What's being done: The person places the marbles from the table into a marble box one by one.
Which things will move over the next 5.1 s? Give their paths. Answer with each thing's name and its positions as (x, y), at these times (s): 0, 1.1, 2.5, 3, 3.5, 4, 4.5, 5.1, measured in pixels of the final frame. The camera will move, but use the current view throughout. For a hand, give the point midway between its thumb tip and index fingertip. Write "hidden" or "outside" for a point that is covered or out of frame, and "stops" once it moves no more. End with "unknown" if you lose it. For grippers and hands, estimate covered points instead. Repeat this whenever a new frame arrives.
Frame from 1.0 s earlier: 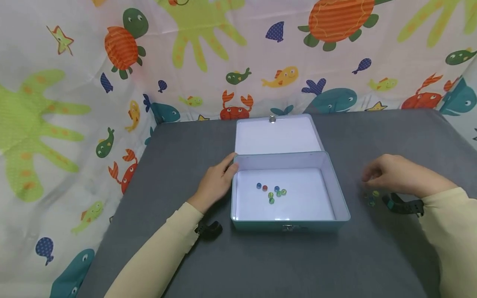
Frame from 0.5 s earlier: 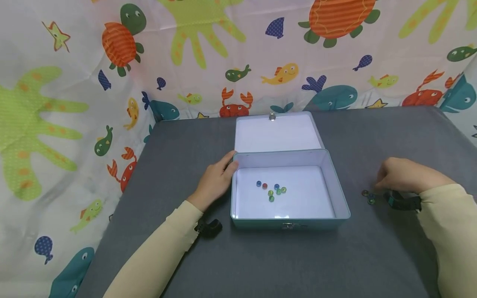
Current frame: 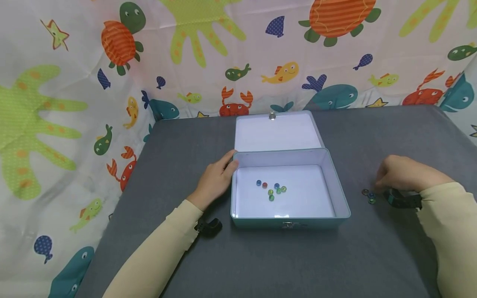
yellow-green glass marble: (376, 189) (352, 159) (323, 144) (310, 148) (293, 151) (281, 159) (272, 169) (272, 179)
right hand: (378, 187) (353, 159) (323, 147) (309, 151) (295, 153) (281, 161) (274, 171) (273, 178)

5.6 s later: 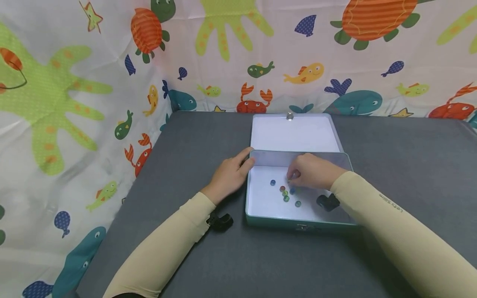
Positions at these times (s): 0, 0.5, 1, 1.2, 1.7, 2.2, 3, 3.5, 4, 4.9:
reddish-brown glass marble: hidden hidden hidden hidden hidden hidden (386, 206) (386, 206) (383, 205) (380, 194)
right hand: (290, 180) (290, 174) (293, 166) (301, 164) (321, 164) (336, 167) (367, 176) (377, 197) (379, 202) (377, 194)

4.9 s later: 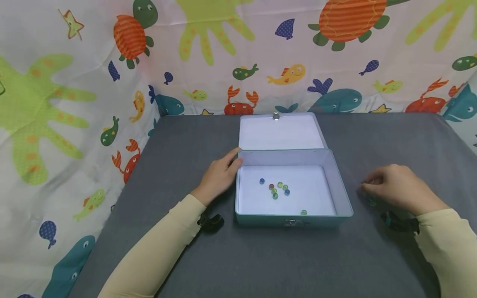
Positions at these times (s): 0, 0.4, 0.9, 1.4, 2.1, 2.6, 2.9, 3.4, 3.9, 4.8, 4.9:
reddish-brown glass marble: (362, 186) (357, 174) (346, 163) (337, 150) (307, 145) (281, 145) (275, 156) (268, 167) (268, 174) (270, 179) (270, 179)
right hand: (359, 187) (355, 176) (345, 164) (338, 153) (309, 146) (282, 148) (275, 158) (268, 171) (270, 175) (271, 179) (270, 179)

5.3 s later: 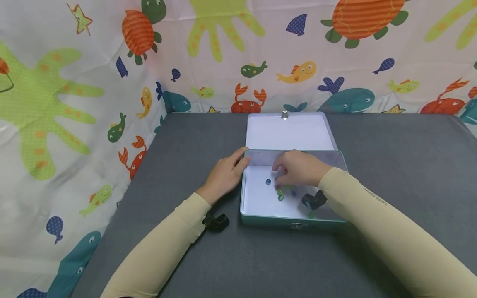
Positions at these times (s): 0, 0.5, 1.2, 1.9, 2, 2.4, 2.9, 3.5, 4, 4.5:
right hand: (275, 178) (276, 174) (284, 160) (311, 161) (315, 161) (328, 163) (348, 167) (364, 183) (375, 196) (383, 202)

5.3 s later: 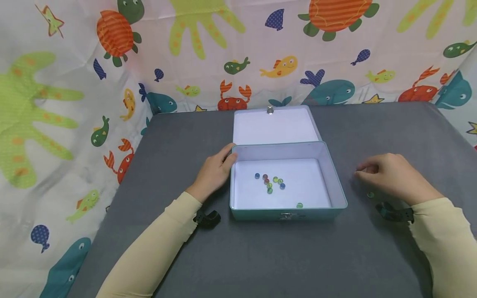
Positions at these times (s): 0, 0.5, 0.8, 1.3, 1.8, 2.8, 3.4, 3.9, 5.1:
blue glass marble: (356, 173) (344, 162) (339, 158) (327, 149) (317, 143) (285, 142) (274, 153) (273, 165) (278, 173)
right hand: (354, 174) (344, 165) (340, 161) (328, 152) (319, 145) (288, 144) (275, 156) (274, 167) (276, 167)

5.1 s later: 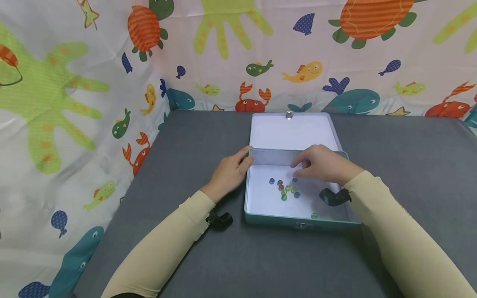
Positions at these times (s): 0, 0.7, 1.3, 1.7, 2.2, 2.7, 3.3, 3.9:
green glass marble: hidden hidden hidden hidden (393, 211) (393, 211) (393, 211) (388, 196)
right hand: (293, 173) (304, 165) (334, 165) (346, 169) (361, 178) (378, 191) (390, 211) (386, 197)

